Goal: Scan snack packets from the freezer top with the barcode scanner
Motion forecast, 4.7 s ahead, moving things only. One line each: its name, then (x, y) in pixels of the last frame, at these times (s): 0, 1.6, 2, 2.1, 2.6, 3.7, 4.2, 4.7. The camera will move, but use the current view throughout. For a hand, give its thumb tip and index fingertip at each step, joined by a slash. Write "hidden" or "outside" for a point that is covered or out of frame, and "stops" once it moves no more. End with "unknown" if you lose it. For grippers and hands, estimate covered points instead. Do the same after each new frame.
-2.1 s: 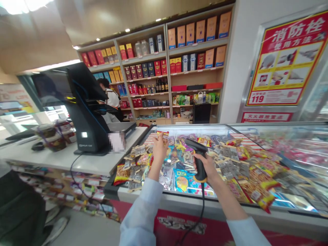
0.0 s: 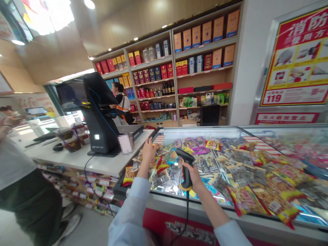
black and yellow barcode scanner: (186, 167) (282, 179) (280, 177) (279, 174) (266, 169) (215, 165) (178, 168) (175, 174)
clear packet of dark snacks: (221, 184) (225, 163) (213, 155) (208, 153) (200, 144) (159, 140) (144, 152) (144, 153)
left hand: (155, 144)/(152, 137) (233, 168)/(222, 160) (218, 159)/(204, 147) (211, 155)/(196, 146) (202, 147)/(192, 135) (160, 143)/(156, 133) (147, 153)/(144, 150) (146, 157)/(146, 152)
right hand: (182, 162)/(182, 166) (273, 173)/(272, 174) (270, 171)/(270, 172) (269, 169)/(270, 170) (255, 166)/(258, 171) (209, 160)/(209, 164) (174, 165)/(174, 168) (170, 170)/(172, 175)

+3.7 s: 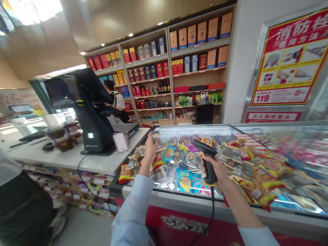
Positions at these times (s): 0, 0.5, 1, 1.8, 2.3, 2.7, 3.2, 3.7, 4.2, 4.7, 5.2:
black and yellow barcode scanner: (208, 160) (173, 165) (170, 170) (183, 165) (229, 157) (256, 165) (261, 174) (261, 175) (258, 173) (241, 166) (237, 168)
clear packet of dark snacks: (155, 138) (139, 150) (140, 151) (143, 150) stops
clear packet of dark snacks: hidden (210, 178) (210, 178) (210, 178) (212, 177) (213, 176) (215, 175) (214, 174) (207, 161) (190, 150) (198, 142)
left hand: (156, 141)/(152, 131) (142, 151)/(140, 148) (142, 154)/(142, 150) (146, 155)/(145, 150) (181, 153)/(180, 147) (207, 166)/(206, 158) (218, 182)/(215, 168) (216, 179)/(211, 172) (210, 169)/(206, 165) (198, 152)/(187, 145) (201, 150)/(191, 134)
right hand: (202, 156)/(203, 159) (170, 162)/(170, 165) (166, 166)/(168, 171) (179, 161)/(179, 164) (224, 155)/(224, 157) (250, 162)/(248, 162) (253, 169)/(252, 169) (252, 170)/(252, 170) (249, 168)/(250, 167) (233, 162)/(234, 163) (229, 164)/(231, 168)

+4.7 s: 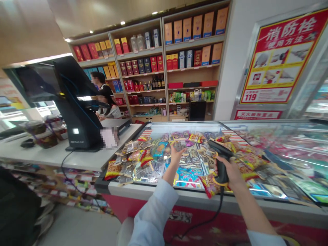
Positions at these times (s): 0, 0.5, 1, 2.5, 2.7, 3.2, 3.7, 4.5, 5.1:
black and yellow barcode scanner: (221, 160) (218, 162) (218, 164) (158, 168) (158, 168) (158, 170) (161, 170) (243, 173) (250, 182)
clear packet of dark snacks: (177, 146) (185, 138) (189, 137) (129, 149) (128, 147) (130, 148) (129, 149) (133, 148) (133, 148)
left hand: (185, 147)/(176, 141) (189, 146)/(180, 130) (192, 144)/(184, 128) (136, 154)/(131, 146) (134, 154)/(131, 146) (131, 156)/(130, 148) (131, 157)/(130, 150) (197, 167)/(196, 156) (222, 190)/(212, 169)
right hand: (215, 156)/(216, 158) (211, 158)/(213, 162) (211, 160)/(214, 166) (154, 164)/(156, 169) (154, 165)/(156, 169) (154, 166)/(155, 171) (157, 165)/(158, 169) (235, 167)/(233, 166) (242, 177)/(243, 178)

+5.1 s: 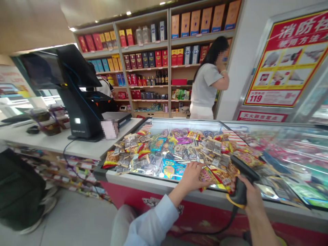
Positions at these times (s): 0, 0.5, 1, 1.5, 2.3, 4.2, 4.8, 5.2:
black and yellow barcode scanner: (243, 180) (240, 180) (241, 178) (225, 173) (219, 174) (169, 150) (158, 151) (158, 151)
red and yellow snack packet: (206, 178) (201, 170) (196, 157) (181, 142) (180, 143) (134, 133) (129, 139) (135, 138)
left hand: (214, 186)/(207, 165) (208, 176)/(200, 161) (199, 159)/(196, 153) (180, 136)/(184, 137) (183, 139)/(184, 139) (140, 137)/(127, 130) (132, 139)/(129, 133) (137, 139)/(135, 131)
right hand: (235, 174)/(236, 176) (233, 173)/(235, 175) (234, 171)/(234, 173) (220, 166)/(220, 168) (212, 169)/(213, 173) (164, 147)/(165, 148) (155, 148)/(156, 150) (155, 149)/(155, 151)

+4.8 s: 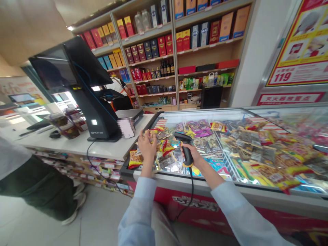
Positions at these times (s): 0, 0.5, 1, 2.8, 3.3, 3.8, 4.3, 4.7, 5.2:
black and yellow barcode scanner: (185, 147) (185, 148) (184, 148) hidden hidden (316, 148) (262, 149) (258, 150) (240, 140)
clear packet of dark snacks: hidden hidden hidden (243, 137) (242, 133) (231, 120) (208, 116) (208, 121) (178, 112)
left hand: (154, 136)/(149, 130) (158, 135)/(154, 128) (158, 138)/(155, 130) (247, 140)/(241, 137) (241, 138)/(238, 137) (227, 125)/(223, 124) (206, 124)/(203, 123) (207, 127)/(203, 125) (175, 117)/(172, 116)

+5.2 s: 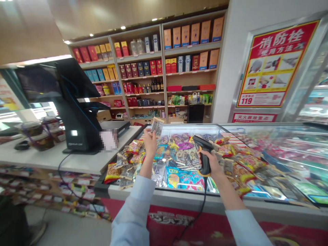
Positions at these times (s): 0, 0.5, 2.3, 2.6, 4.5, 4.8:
black and yellow barcode scanner: (204, 152) (175, 157) hidden (166, 165) hidden (255, 168)
clear packet of dark snacks: (157, 127) (123, 147) (125, 150) (126, 150) hidden hidden
left hand: (154, 131)/(152, 130) (120, 146)/(120, 144) (127, 148)/(127, 145) (127, 148)/(127, 144) (214, 162)/(206, 151) (211, 163)/(207, 153)
right hand: (200, 151)/(200, 153) (171, 155)/(172, 158) unknown

